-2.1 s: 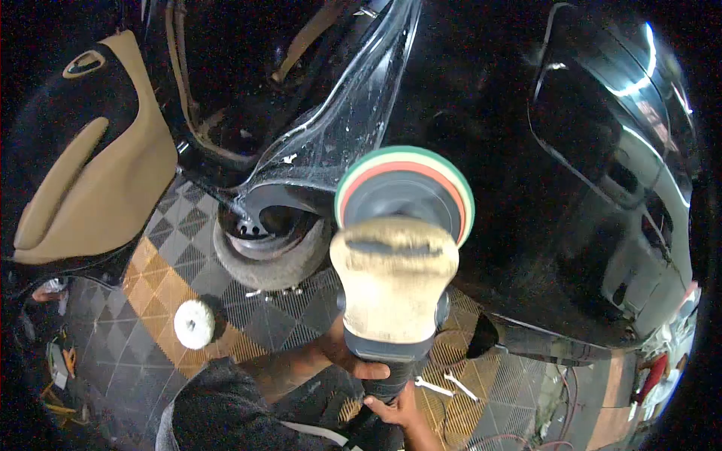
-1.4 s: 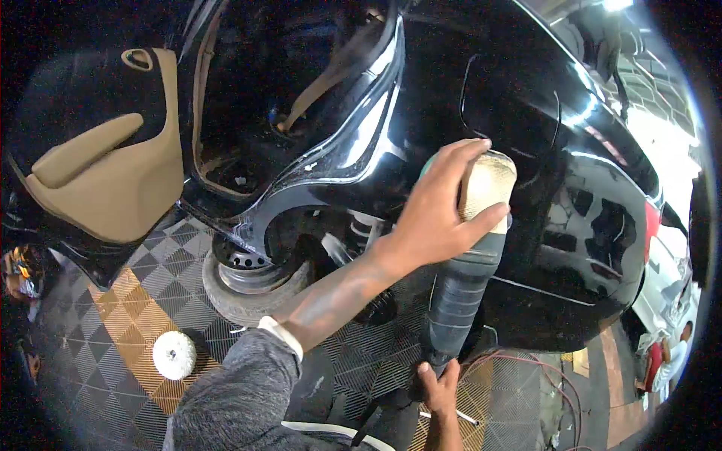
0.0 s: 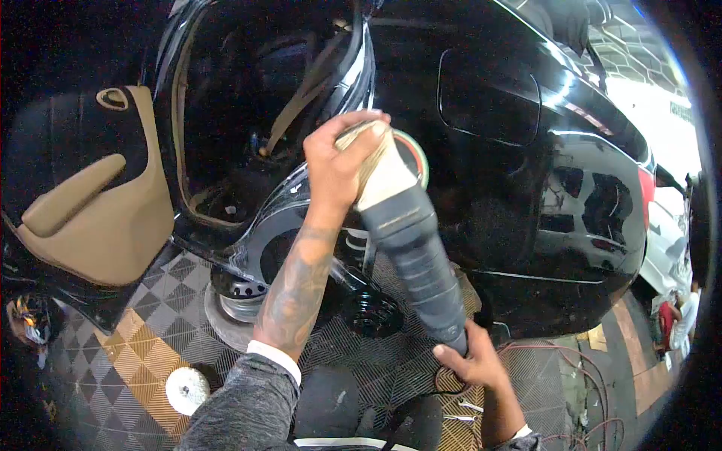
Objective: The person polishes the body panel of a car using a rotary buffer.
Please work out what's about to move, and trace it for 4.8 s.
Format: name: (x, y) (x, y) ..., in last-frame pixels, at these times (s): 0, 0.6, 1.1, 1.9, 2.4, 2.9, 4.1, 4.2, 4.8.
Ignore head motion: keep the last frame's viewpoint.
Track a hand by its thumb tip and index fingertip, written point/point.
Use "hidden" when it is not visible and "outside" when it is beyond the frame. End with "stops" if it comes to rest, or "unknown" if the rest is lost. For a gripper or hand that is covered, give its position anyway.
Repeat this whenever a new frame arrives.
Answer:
rotary buffer with green pad: (404, 229) (400, 193) (399, 183) (392, 234) (392, 231) (407, 196) (399, 208) (390, 234) (395, 241)
left hand: (378, 131)/(380, 119) (364, 87)/(373, 78) (366, 74)/(374, 64) (365, 135)/(371, 125) (371, 132)/(378, 122) (401, 85)/(408, 78) (371, 98)/(381, 92) (359, 137)/(363, 125) (367, 145)/(368, 132)
right hand: (434, 354)/(443, 324) (437, 323)/(442, 287) (429, 317)/(434, 280) (426, 352)/(431, 309) (422, 352)/(427, 310) (413, 323)/(421, 286) (426, 338)/(430, 300) (425, 353)/(428, 311) (428, 357)/(429, 316)

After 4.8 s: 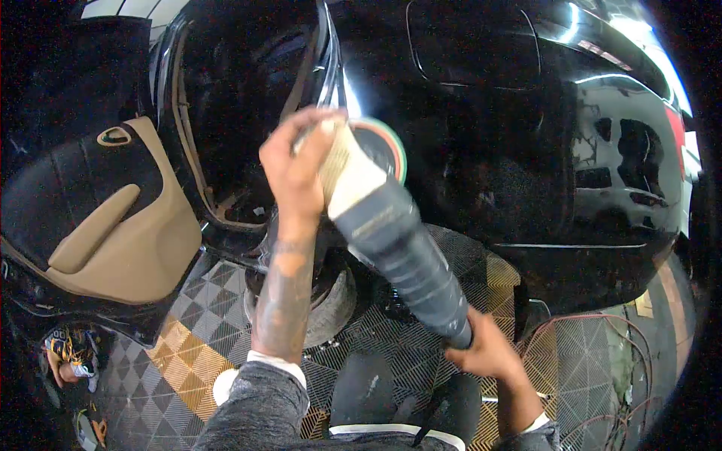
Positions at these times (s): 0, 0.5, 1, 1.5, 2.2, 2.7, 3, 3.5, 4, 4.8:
rotary buffer with green pad: (386, 227) (438, 210) (371, 270) (382, 199) (391, 191) (368, 281) (379, 228) (477, 202) (375, 271) (320, 286)
left hand: (327, 127)/(332, 112) (410, 82)/(418, 76) (319, 186)/(325, 168) (327, 89)/(339, 76) (339, 72)/(349, 65) (307, 206)/(312, 189) (310, 130)/(325, 114) (464, 66)/(469, 60) (324, 197)/(328, 178) (257, 250)/(256, 234)
right hand: (446, 351)/(447, 304) (452, 350)/(459, 311) (427, 371)/(432, 330) (434, 331)/(439, 284) (439, 333)/(445, 290) (435, 379)/(438, 341) (440, 348)/(446, 304) (472, 345)/(484, 312) (429, 366)/(434, 336) (395, 352)/(395, 320)

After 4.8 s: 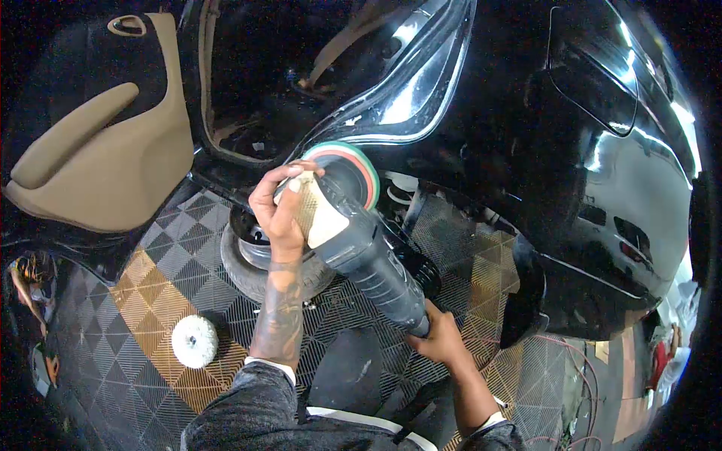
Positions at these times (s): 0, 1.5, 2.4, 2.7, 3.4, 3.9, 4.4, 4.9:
rotary buffer with green pad: (355, 250) (370, 239) (412, 238) (494, 261) (499, 219) (567, 205) (584, 154) (637, 228)
left hand: (296, 189)/(301, 168) (331, 151)/(342, 132) (390, 132)/(405, 115) (550, 166)/(555, 155) (520, 81)/(523, 77) (606, 84)/(603, 82) (600, 27)/(596, 28) (685, 159)/(680, 149)
right hand: (408, 338)/(414, 303) (405, 350)/(416, 318) (419, 358)/(432, 324) (442, 372)/(459, 339) (463, 350)/(477, 311) (504, 340)/(517, 300) (521, 313)/(530, 271) (549, 337)/(556, 310)

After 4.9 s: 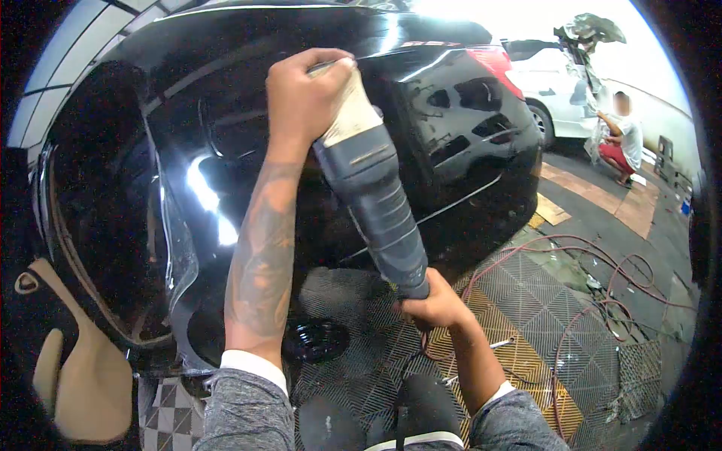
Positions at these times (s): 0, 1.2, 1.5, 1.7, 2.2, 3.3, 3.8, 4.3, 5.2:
rotary buffer with green pad: (363, 171) (335, 238) (399, 200) (381, 217) (266, 272) (521, 147) (463, 138) (528, 130) (360, 244)
left hand: (344, 64)/(345, 60) (295, 132)/(299, 126) (386, 95)/(385, 93) (369, 108)/(369, 105) (207, 177)/(217, 166) (522, 76)/(513, 69) (446, 48)/(445, 47) (528, 62)/(524, 60) (299, 159)/(302, 151)
right hand: (399, 309)/(392, 282) (385, 355)/(382, 321) (438, 303)/(421, 303) (422, 315)/(405, 318) (344, 376)/(332, 342) (521, 248)/(516, 239) (491, 250)/(479, 235) (528, 223)/(519, 213) (439, 325)/(419, 303)

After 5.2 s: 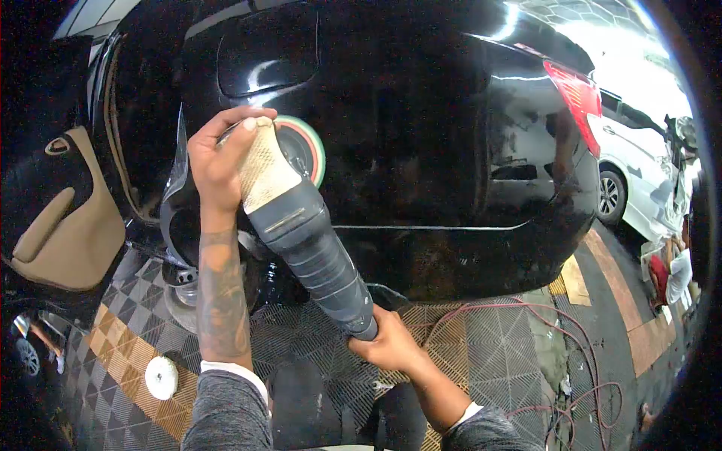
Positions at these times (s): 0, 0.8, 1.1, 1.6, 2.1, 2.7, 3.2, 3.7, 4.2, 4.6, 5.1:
rotary buffer with green pad: (294, 224) (387, 253) (255, 248) (314, 233) (471, 166) (375, 116) (525, 157) (343, 106) (414, 125) (539, 171) (433, 180)
left hand: (249, 121)/(263, 112) (395, 165)/(398, 153) (210, 173)/(216, 155) (285, 134)/(297, 122) (516, 52)/(509, 45) outside (567, 47)/(556, 40) outside (405, 3)/(412, 2) (582, 71)/(581, 70) (476, 68)/(478, 64)
right hand: (351, 341)/(352, 308) (379, 360)/(390, 337) (310, 341)/(318, 314) (348, 351)/(357, 330) (425, 312)/(429, 290) (392, 282)/(394, 260) (474, 293)/(477, 272) (355, 278)/(362, 259) (419, 293)/(423, 270) (480, 296)/(483, 277) (437, 305)/(398, 297)

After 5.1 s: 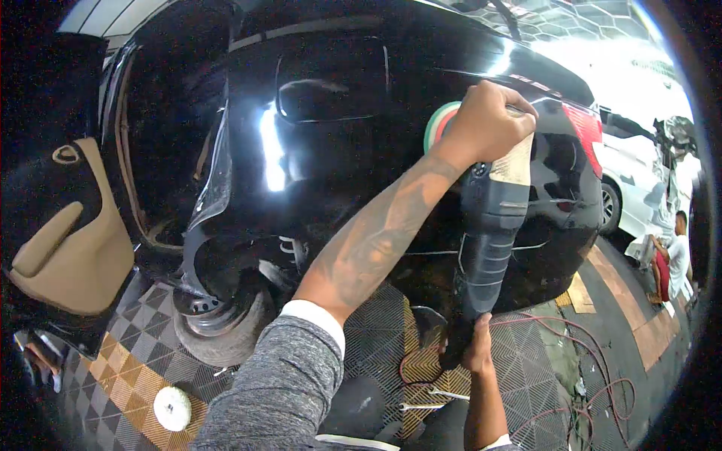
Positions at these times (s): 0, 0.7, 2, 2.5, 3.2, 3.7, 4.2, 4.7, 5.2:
rotary buffer with green pad: (492, 209) (323, 214) (546, 216) (514, 237) (297, 248) (382, 274) (525, 266) (380, 278) (307, 284)
left hand: (531, 121)/(528, 115) (302, 110)/(317, 104) (578, 138)/(569, 132) (555, 161)/(549, 155) (259, 155)/(274, 149) (364, 175)/(374, 170) (565, 193)/(560, 187) (379, 195)/(387, 184) (258, 217)/(269, 200)
right hand: (492, 314)/(450, 313) (352, 338)/(356, 317) (517, 330)/(511, 324) (479, 352)/(478, 345) (344, 350)/(357, 324) (407, 377)/(412, 353) (480, 371)/(485, 353) (396, 374)/(400, 351) (362, 369)/(365, 342)

